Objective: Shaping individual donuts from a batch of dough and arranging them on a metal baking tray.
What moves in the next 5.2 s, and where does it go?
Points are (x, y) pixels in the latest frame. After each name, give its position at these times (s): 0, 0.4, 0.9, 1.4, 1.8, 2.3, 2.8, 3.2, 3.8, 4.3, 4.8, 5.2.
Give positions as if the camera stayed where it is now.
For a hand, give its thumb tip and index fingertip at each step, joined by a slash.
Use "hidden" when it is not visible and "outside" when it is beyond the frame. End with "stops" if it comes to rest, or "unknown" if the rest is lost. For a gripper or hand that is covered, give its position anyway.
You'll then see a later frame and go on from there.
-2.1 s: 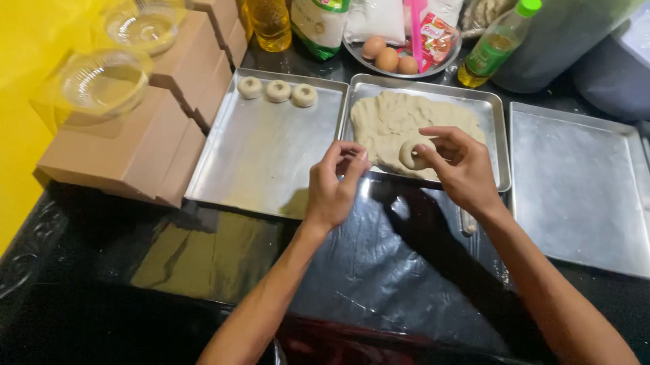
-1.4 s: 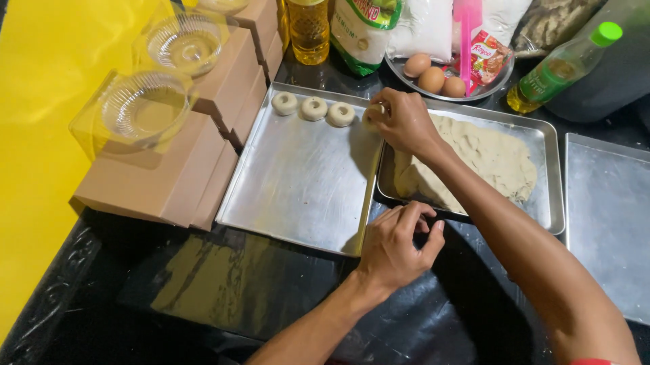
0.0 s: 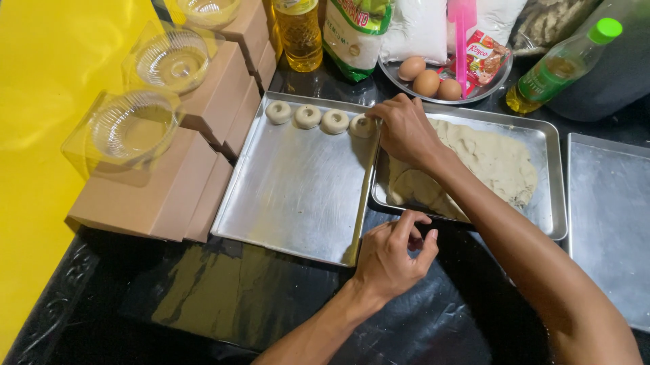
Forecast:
ring-shaped raw donut: (363, 126) (363, 126) (384, 127) stops
small lump of dough: hidden hidden hidden hidden hidden hidden hidden (581, 196) (595, 204) (588, 204) (587, 207) (590, 218)
left hand: (435, 233)/(426, 222) (436, 233)/(429, 224) (445, 228)/(438, 223) (503, 245)/(498, 240) (554, 202)/(545, 194) (552, 222)/(551, 204) (555, 229)/(555, 207) (551, 227)/(551, 209) (551, 225)/(550, 207) (551, 226)/(550, 208) (554, 227)/(553, 207) (580, 237)/(595, 203)
right hand: (389, 128)/(371, 118) (396, 137)/(372, 125) (477, 148)/(469, 125) (543, 225)/(572, 176) (547, 227)/(562, 185) (559, 220)/(559, 192) (568, 209)/(566, 192) (582, 198)/(582, 182) (587, 217)/(594, 191) (580, 214)/(598, 191) (582, 210)/(588, 200) (578, 227)/(571, 204)

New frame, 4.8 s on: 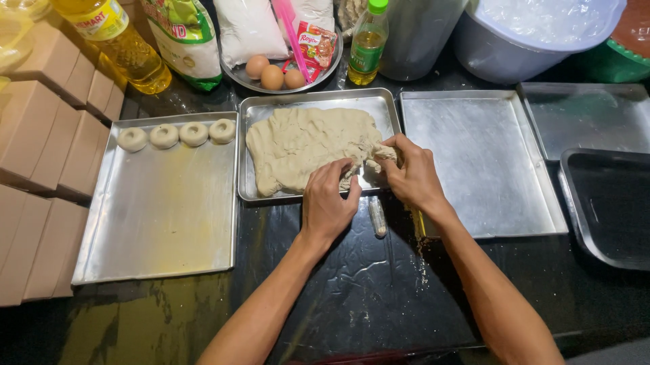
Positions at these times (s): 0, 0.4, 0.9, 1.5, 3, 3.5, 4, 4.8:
small lump of dough: (383, 154) (371, 162) (361, 168) (392, 162) (377, 176) (372, 171) (391, 172) (393, 176)
left hand: (354, 178)/(348, 162) (363, 180)/(359, 150) (353, 170)/(349, 158) (338, 161)/(337, 155) (346, 171)/(349, 163) (348, 170)/(348, 164) (344, 173)/(340, 165) (341, 172)/(336, 159)
right hand: (379, 158)/(384, 148) (371, 173)/(366, 155) (358, 176)/(359, 162) (389, 149)/(383, 150) (354, 182)/(348, 154) (357, 167)/(351, 156) (375, 155)/(375, 169) (383, 147)/(364, 171)

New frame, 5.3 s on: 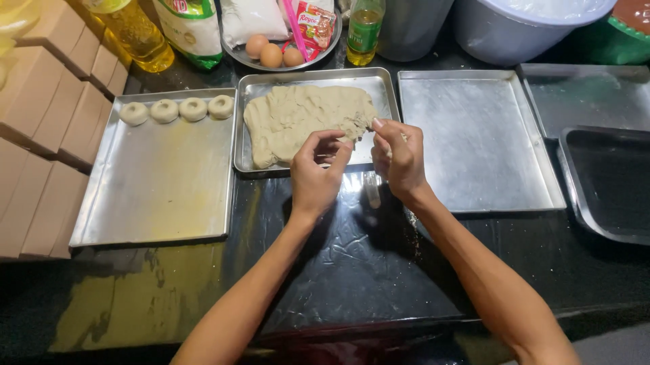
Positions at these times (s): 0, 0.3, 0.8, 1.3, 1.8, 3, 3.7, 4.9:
small lump of dough: (392, 148) (373, 155) (353, 148) (347, 150) (339, 164) (327, 161) hidden (328, 164)
left hand: (349, 144)/(342, 135) (344, 140)/(349, 147) (314, 124)/(344, 133) (322, 127)/(343, 143) (348, 142)/(357, 169) (320, 128)/(330, 167) (328, 131)/(375, 167) (318, 130)/(349, 148)
right hand: (380, 123)/(386, 150) (378, 125)/(361, 131) (329, 176)/(349, 110) (346, 166)/(335, 147) (329, 187)/(333, 122) (339, 155)/(333, 129) (352, 146)/(352, 148) (333, 157)/(320, 134)

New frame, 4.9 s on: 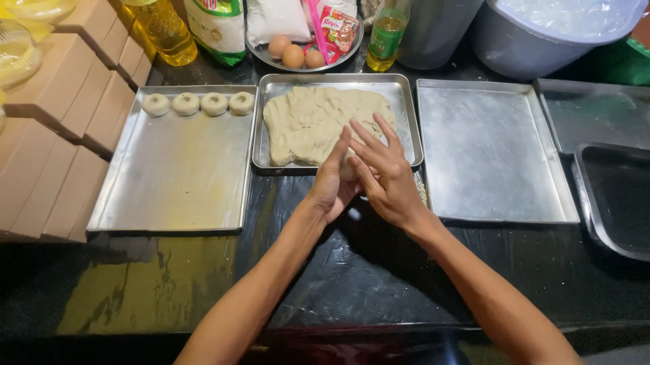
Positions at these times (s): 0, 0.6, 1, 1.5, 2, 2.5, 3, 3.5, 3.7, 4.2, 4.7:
small lump of dough: (348, 166) (346, 166) (344, 170) (351, 166) (337, 158) (340, 155) (339, 162) (347, 168) (347, 163) (351, 157) (357, 144)
left hand: (342, 133)/(370, 152) (344, 131)/(358, 163) (327, 130)/(343, 169) (344, 133)/(357, 167) (342, 136)/(347, 145) (358, 143)/(358, 133) (329, 124)/(349, 150) (333, 130)/(362, 152) (331, 131)/(360, 148) (346, 136)/(354, 140) (351, 138)/(349, 134)
right hand: (355, 160)/(344, 137) (357, 162)/(350, 133) (353, 172)/(343, 154) (356, 163)/(356, 150) (378, 134)/(380, 128) (362, 159)/(358, 139) (364, 148)/(359, 134) (350, 175)/(342, 158) (352, 166)/(345, 153) (360, 151)/(354, 140) (365, 152)/(362, 132)

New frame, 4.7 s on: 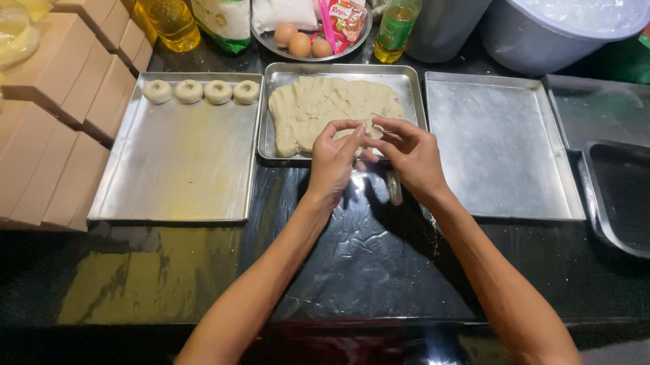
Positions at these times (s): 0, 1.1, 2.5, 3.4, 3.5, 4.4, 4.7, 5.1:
small lump of dough: (368, 134) (354, 160) (414, 149) (377, 165) (378, 164) (412, 159) (389, 155) (365, 151)
left hand: (362, 128)/(359, 124) (352, 124)/(370, 160) (350, 117)/(375, 131) (337, 114)/(366, 137) (336, 114)/(366, 137) (341, 115)/(371, 142) (346, 120)/(374, 146) (345, 118)/(368, 141)
right hand: (376, 142)/(373, 122) (386, 138)/(383, 128) (392, 130)/(390, 129) (364, 169)/(352, 157) (360, 166)/(354, 160) (389, 140)/(397, 173) (393, 140)/(400, 167) (357, 164)/(353, 136)

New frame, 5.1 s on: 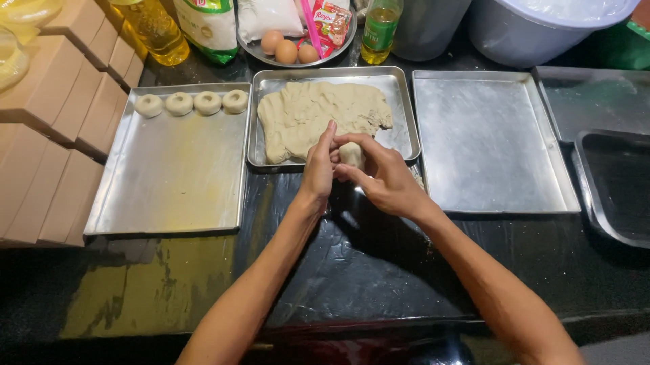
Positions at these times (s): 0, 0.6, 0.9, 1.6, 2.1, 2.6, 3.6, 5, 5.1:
small lump of dough: (350, 155) (345, 169) (349, 173) (345, 170) (356, 166) (354, 166) (363, 162) hidden hidden
left hand: (329, 124)/(355, 145) (326, 125)/(357, 148) (327, 124)/(358, 147) (324, 127)/(353, 149) (332, 126)/(359, 150) (333, 128)/(360, 150) (331, 126)/(352, 149) (329, 139)/(395, 149) (330, 142)/(401, 148)
right hand: (341, 168)/(336, 142) (338, 179)/(331, 165) (341, 180)/(334, 169) (333, 191)/(328, 161) (348, 159)/(339, 159) (337, 183)/(341, 158) (344, 158)/(339, 147) (317, 196)/(323, 138) (333, 175)/(339, 121)

